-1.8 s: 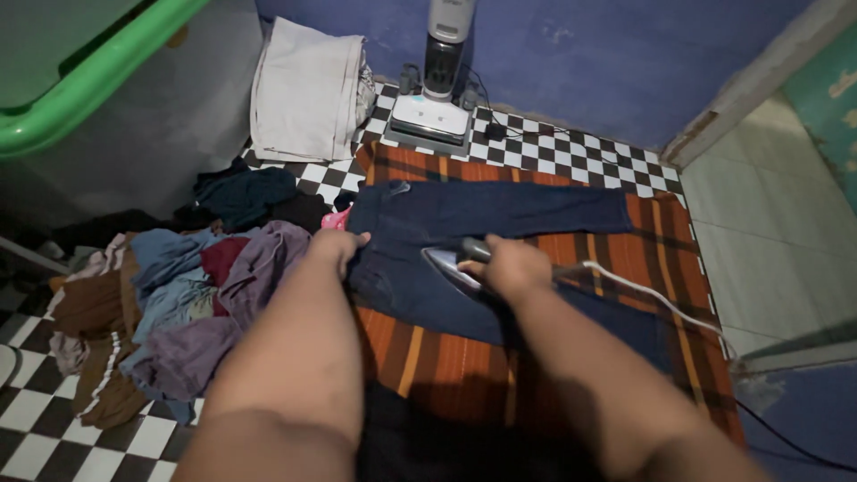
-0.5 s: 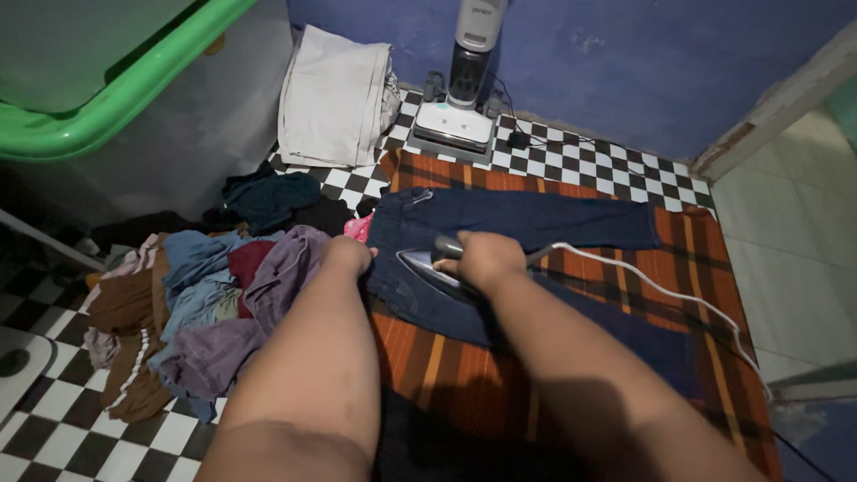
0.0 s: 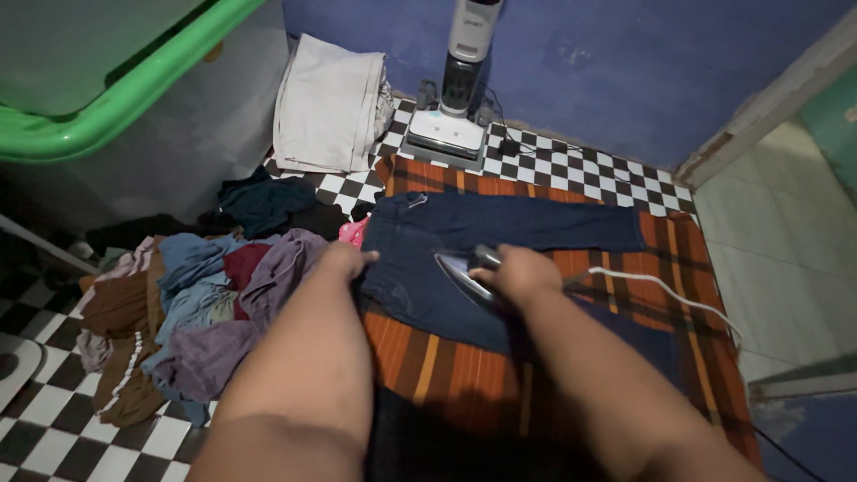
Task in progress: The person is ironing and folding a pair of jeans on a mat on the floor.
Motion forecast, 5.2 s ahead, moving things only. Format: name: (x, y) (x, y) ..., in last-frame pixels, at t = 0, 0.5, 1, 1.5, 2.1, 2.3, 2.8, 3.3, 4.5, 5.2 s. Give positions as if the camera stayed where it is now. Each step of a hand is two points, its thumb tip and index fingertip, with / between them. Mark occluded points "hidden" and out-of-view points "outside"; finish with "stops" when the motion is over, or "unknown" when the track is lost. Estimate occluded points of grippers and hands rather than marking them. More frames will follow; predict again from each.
corded clothes iron: (479, 277) (460, 297) (439, 282) (441, 310) (438, 318) (441, 309) (471, 276) (495, 324) (503, 275) (555, 358)
left hand: (377, 257)/(347, 258) (378, 264)/(355, 268) (380, 266)/(354, 267) (380, 265)/(358, 263) (381, 264)/(361, 264) (381, 263)/(362, 264) (382, 262)/(364, 262) (379, 261)/(365, 265) (386, 255)/(371, 257) (383, 255)/(366, 253)
right hand: (468, 276)/(498, 265) (452, 301)/(481, 292) (428, 285)/(457, 268) (431, 314)/(459, 299) (429, 321)/(460, 307) (430, 311)/(463, 298) (458, 277)/(486, 271) (487, 334)/(512, 318) (495, 277)/(522, 268) (552, 366)/(577, 354)

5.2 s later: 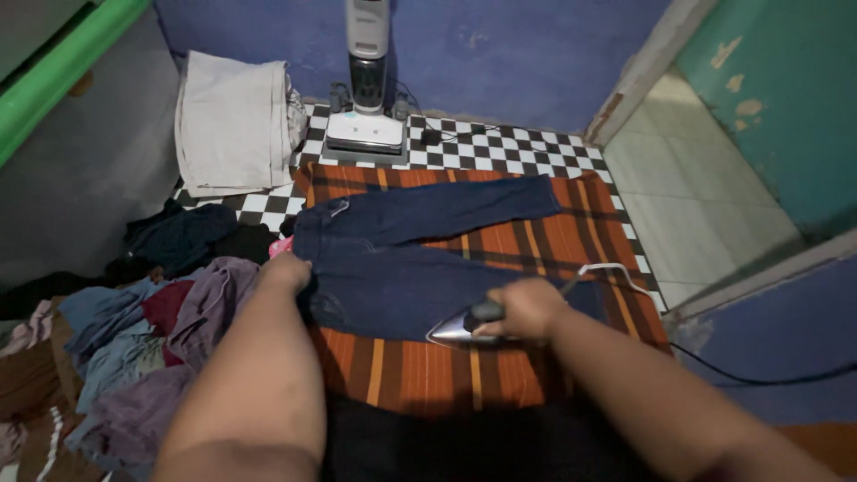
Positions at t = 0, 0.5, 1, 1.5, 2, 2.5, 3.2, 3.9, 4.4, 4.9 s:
corded clothes iron: (482, 325) (485, 307) (475, 287) (548, 296) (539, 270) (535, 249) (532, 225) (390, 195) (398, 205) (400, 202)
dark blue jeans: (399, 249) (399, 249) (399, 249) (399, 249) (399, 249) (399, 249) (399, 249) (395, 238) (386, 235) (388, 240)
left hand: (311, 261)/(293, 262) (311, 260)/(295, 262) (308, 262)/(291, 261) (305, 254)/(281, 243) (334, 245)/(320, 239) (300, 250)/(267, 248) (308, 242)/(289, 225) (310, 211)/(292, 217) (319, 197)/(329, 202) (328, 214)/(312, 218)
right hand: (479, 333)/(502, 317) (481, 316)/(505, 297) (469, 290)/(493, 280) (538, 294)/(565, 274) (530, 271)/(552, 255) (525, 253)/(541, 230) (527, 224)/(542, 205) (380, 200)/(402, 180) (392, 210)/(412, 190) (388, 203)/(408, 183)

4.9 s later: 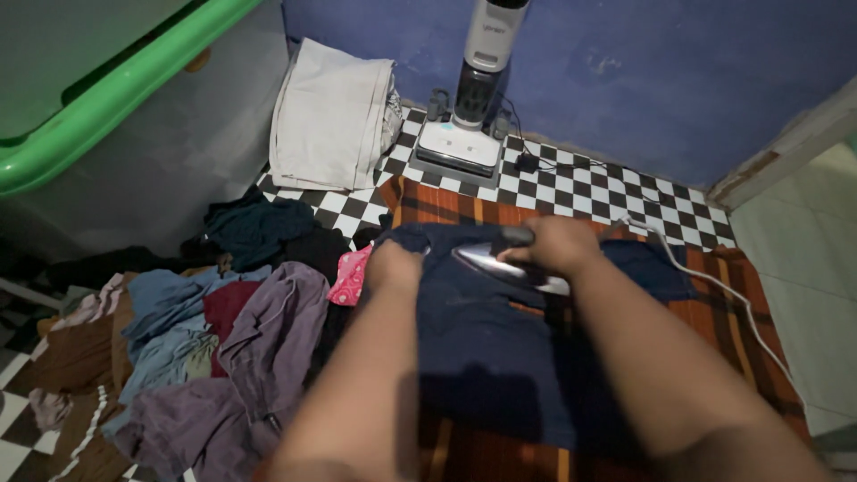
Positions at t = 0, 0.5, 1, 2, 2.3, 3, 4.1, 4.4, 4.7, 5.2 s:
corded clothes iron: (510, 262) (469, 256) (461, 246) (480, 276) (476, 273) (489, 239) (544, 291) (601, 250) (581, 301) (564, 269)
left hand: (420, 252)/(401, 251) (397, 257)/(374, 252) (393, 253)/(381, 244) (386, 240)/(388, 246) (396, 240)/(381, 245) (390, 239)/(374, 245) (380, 243)/(364, 253) (383, 224)/(364, 238) (450, 237)/(434, 218) (437, 231)/(429, 219)
right hand: (499, 264)/(523, 241) (464, 259)/(486, 237) (451, 247)/(476, 226) (475, 284)/(496, 262) (468, 285)/(492, 257) (473, 241)/(502, 218) (535, 301)/(556, 278) (598, 252)/(620, 233) (583, 310)/(592, 283) (555, 276)/(584, 256)

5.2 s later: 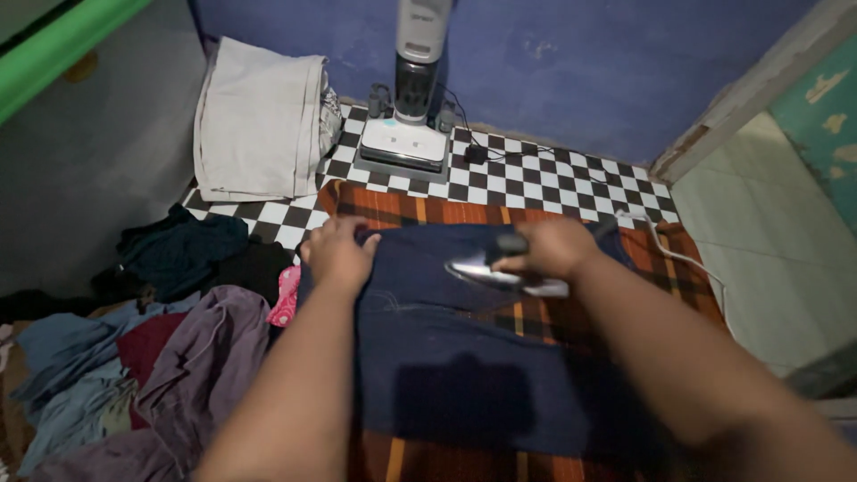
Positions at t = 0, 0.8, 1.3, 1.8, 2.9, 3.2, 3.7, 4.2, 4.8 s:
corded clothes iron: (505, 266) (470, 234) (516, 234) (532, 268) (585, 250) (597, 254) (615, 263) (605, 242) (631, 264)
left hand: (375, 239)/(366, 226) (358, 240)/(357, 229) (367, 239)/(359, 233) (447, 297)/(446, 275) (465, 289)/(435, 234) (500, 292)/(481, 243) (499, 307)/(474, 246) stops
right hand: (495, 276)/(524, 251) (451, 244)/(475, 221) (499, 228)/(526, 227) (522, 268)/(537, 237) (557, 233)/(577, 239) (567, 241)/(591, 247) (599, 244)/(612, 240) (592, 226)/(611, 226) (618, 247)/(635, 244)

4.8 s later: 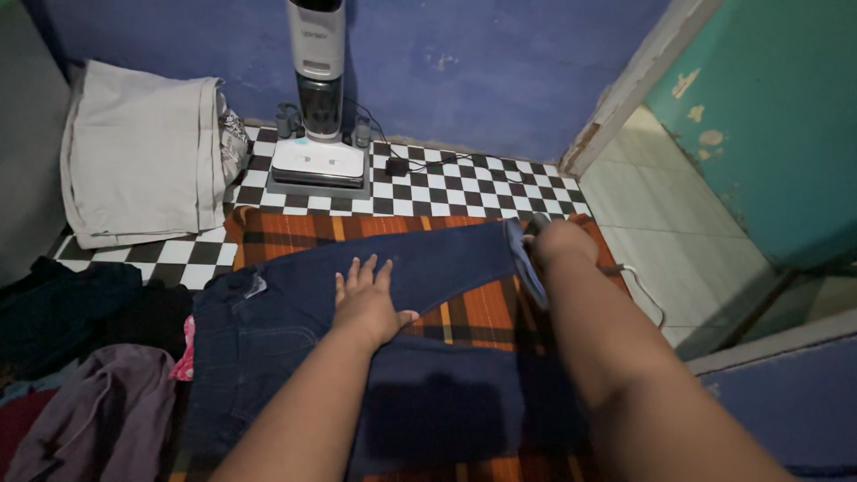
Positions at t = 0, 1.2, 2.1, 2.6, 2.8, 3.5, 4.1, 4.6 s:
corded clothes iron: (533, 257) (625, 303) (620, 323) stops
dark blue jeans: (386, 343) (386, 343) (393, 396) (488, 402) (469, 467) hidden (724, 389) outside
left hand: (418, 316)/(387, 260) (274, 358)/(234, 324) (227, 348)/(247, 307) (228, 275)/(186, 62) unknown
right hand: (525, 241)/(541, 235) (617, 304)/(649, 305) (253, 418)/(266, 359) outside outside outside outside (246, 238)/(269, 191)

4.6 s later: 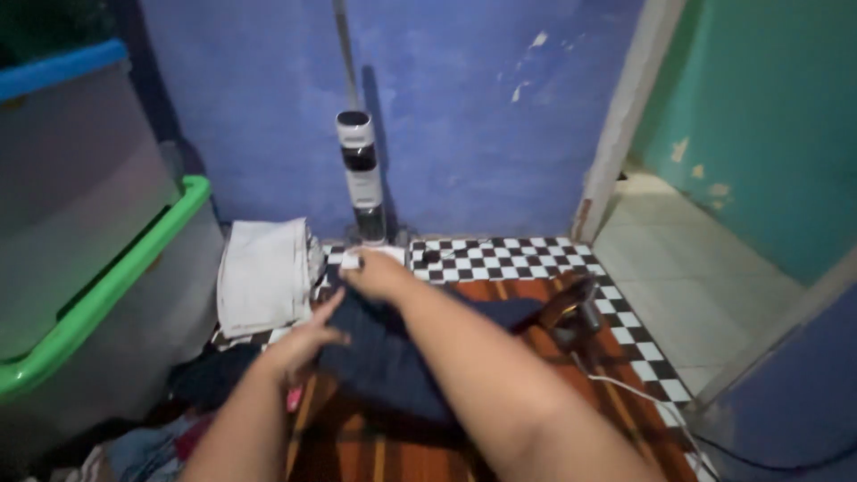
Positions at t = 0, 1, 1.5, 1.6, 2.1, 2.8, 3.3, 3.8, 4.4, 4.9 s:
corded clothes iron: (569, 312) (569, 312) (569, 312) (569, 312) (569, 312) (460, 328) (494, 365) (498, 360) (508, 376) (513, 396)
dark blue jeans: (402, 355) (405, 375) (403, 372) (402, 373) (386, 371) (391, 364) stops
left hand: (346, 343)/(345, 292) (320, 386)/(326, 360) (306, 399)/(317, 374) (305, 398)/(317, 375) (296, 394)/(305, 372) (318, 394)/(297, 399) (301, 397)/(299, 401) (321, 394)/(286, 400) (310, 401)/(285, 397) (310, 398)/(279, 395)
right hand: (341, 273)/(348, 255) (527, 395)/(520, 392) (489, 349)/(489, 331) (480, 341)/(484, 312) (537, 347)/(541, 349) (470, 314)/(487, 300) (492, 369)/(498, 356) (496, 368)/(498, 341) (506, 380)/(509, 368) (511, 406)/(517, 389)

